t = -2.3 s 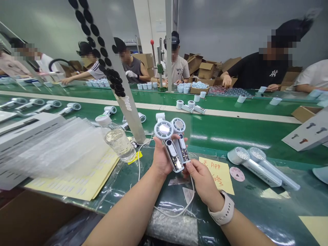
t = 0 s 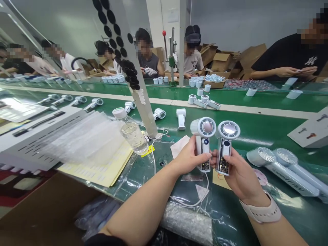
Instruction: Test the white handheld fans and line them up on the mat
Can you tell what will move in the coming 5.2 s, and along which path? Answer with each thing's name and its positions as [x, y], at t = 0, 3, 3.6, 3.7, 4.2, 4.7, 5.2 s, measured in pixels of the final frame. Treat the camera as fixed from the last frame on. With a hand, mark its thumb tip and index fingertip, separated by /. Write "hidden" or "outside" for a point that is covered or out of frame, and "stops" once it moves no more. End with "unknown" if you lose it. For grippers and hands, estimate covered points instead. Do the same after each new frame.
white handheld fan: [204, 141] [191, 157] stops
white handheld fan: [225, 145] [214, 152] [216, 157] [208, 161] [197, 160] [191, 164] [194, 172]
left hand: [213, 156]/[206, 142] [227, 170]/[213, 149] [131, 159]/[135, 154] [120, 160]/[124, 155] [123, 156]/[122, 159] [184, 160]/[184, 167] [181, 157]/[185, 155]
right hand: [221, 153]/[218, 151] [213, 153]/[203, 150] [205, 172]/[199, 162] [197, 177]/[193, 167] [187, 179]/[190, 175] [186, 184]/[189, 180] [185, 186]/[186, 182]

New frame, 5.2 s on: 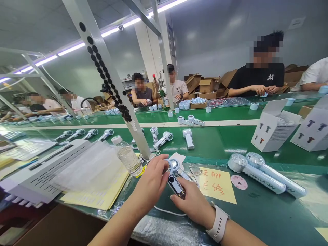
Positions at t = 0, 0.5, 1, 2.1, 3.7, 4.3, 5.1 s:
white handheld fan: [180, 172] [180, 172] [180, 172] [180, 172] [180, 172] [183, 173] [163, 157]
white handheld fan: [174, 180] [167, 186] [170, 181] [166, 187] outside hidden hidden
white handheld fan: [188, 138] [188, 138] [188, 138] [188, 138] [188, 138] [188, 138] [174, 151]
left hand: [165, 170]/[169, 167] [145, 167]/[149, 162] [96, 179]/[97, 180] [152, 175]/[157, 169] unknown
right hand: [172, 198]/[173, 194] [172, 205]/[168, 193] [173, 199]/[172, 190] [174, 194]/[171, 188] [183, 181]/[179, 183] [207, 157]/[207, 150] [193, 169]/[187, 175]

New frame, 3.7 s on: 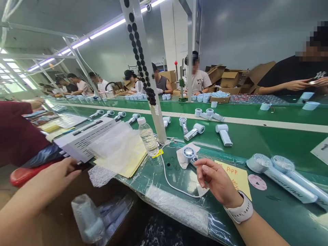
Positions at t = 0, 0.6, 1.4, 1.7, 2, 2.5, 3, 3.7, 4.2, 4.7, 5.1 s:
white handheld fan: [193, 157] [196, 160] [181, 142] [183, 143] [182, 140] [177, 137] [176, 138] [175, 138] [174, 137] [173, 135] [176, 136]
white handheld fan: [223, 134] [223, 134] [194, 140] [194, 138] [195, 138] [188, 133] [186, 133] [185, 133] [186, 134] [182, 133] [185, 134]
right hand: [200, 165]/[194, 167] [222, 151]/[222, 145] [207, 159]/[201, 163] [206, 159]/[208, 160] [205, 155]/[205, 158] [183, 162]/[188, 170] [184, 159]/[186, 169] [190, 152]/[192, 167] [189, 155]/[189, 165] [193, 162]/[202, 173] [206, 166]/[208, 166]

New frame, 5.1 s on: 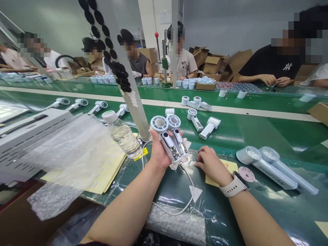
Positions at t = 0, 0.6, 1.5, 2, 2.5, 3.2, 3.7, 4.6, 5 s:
white handheld fan: [165, 137] [182, 147] [184, 150] [181, 150] [181, 148] [185, 153] [181, 155] [181, 149] [178, 148]
white handheld fan: [177, 134] [199, 141] [202, 146] [202, 147] [200, 146] [184, 149] [183, 148] [183, 146] [176, 145]
white handheld fan: [195, 120] [195, 120] [195, 120] [195, 120] [195, 120] [195, 120] [195, 120] [195, 120] [207, 117]
white handheld fan: [210, 128] [210, 128] [210, 128] [210, 128] [210, 128] [210, 128] [210, 128] [235, 131] [229, 121]
left hand: [150, 128]/[171, 137] [169, 138]/[188, 150] [173, 140]/[190, 154] [169, 137]/[188, 155] [170, 135]/[187, 151] [185, 152]/[193, 148] [184, 140]/[189, 143] [177, 135]/[187, 145] unknown
right hand: [197, 163]/[200, 164] [203, 149]/[202, 153] [204, 149]/[202, 155] [202, 152]/[202, 157] [204, 148]/[205, 156] [199, 147]/[200, 153] [119, 81]/[127, 91] [225, 130]/[228, 127] [221, 121]/[225, 125]

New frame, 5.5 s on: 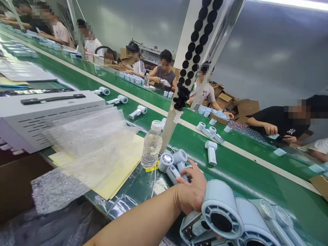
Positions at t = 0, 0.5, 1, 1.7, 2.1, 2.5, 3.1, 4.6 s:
white handheld fan: [200, 172] [199, 169] [204, 170] [199, 164] [197, 168] [194, 165] [191, 162] [200, 162]
white handheld fan: [215, 173] [213, 170] [226, 166] [237, 143] [234, 136] [234, 136] hidden [251, 143]
white handheld fan: [181, 164] [174, 162] stops
white handheld fan: [211, 152] [211, 152] [211, 152] [211, 152] [211, 152] [211, 152] hidden [210, 163]

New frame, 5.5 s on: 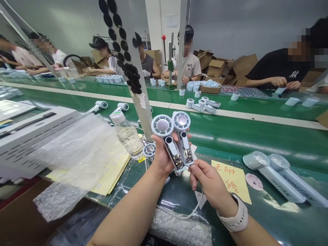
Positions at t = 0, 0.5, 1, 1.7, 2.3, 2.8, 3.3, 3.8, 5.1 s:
white handheld fan: [168, 140] [171, 138] [198, 140] [209, 149] [201, 148] [204, 149] stops
white handheld fan: [184, 137] [184, 133] [241, 149] [223, 161] [222, 163] [223, 159] [224, 162] [222, 165] [226, 158]
left hand: [154, 127]/[176, 141] [162, 133]/[181, 136] [200, 145]/[201, 146] [217, 167]/[213, 155] [210, 158]/[203, 149] [212, 159]/[206, 151] [213, 162]/[211, 156] [208, 150]/[203, 147] [208, 150]/[212, 152]
right hand: [191, 163]/[190, 174] [195, 159]/[193, 166] [225, 162]/[226, 147] [222, 165]/[218, 157] [222, 163]/[218, 161] [223, 160]/[219, 160] [223, 164]/[218, 158] [229, 162]/[226, 158] [230, 169]/[230, 154]

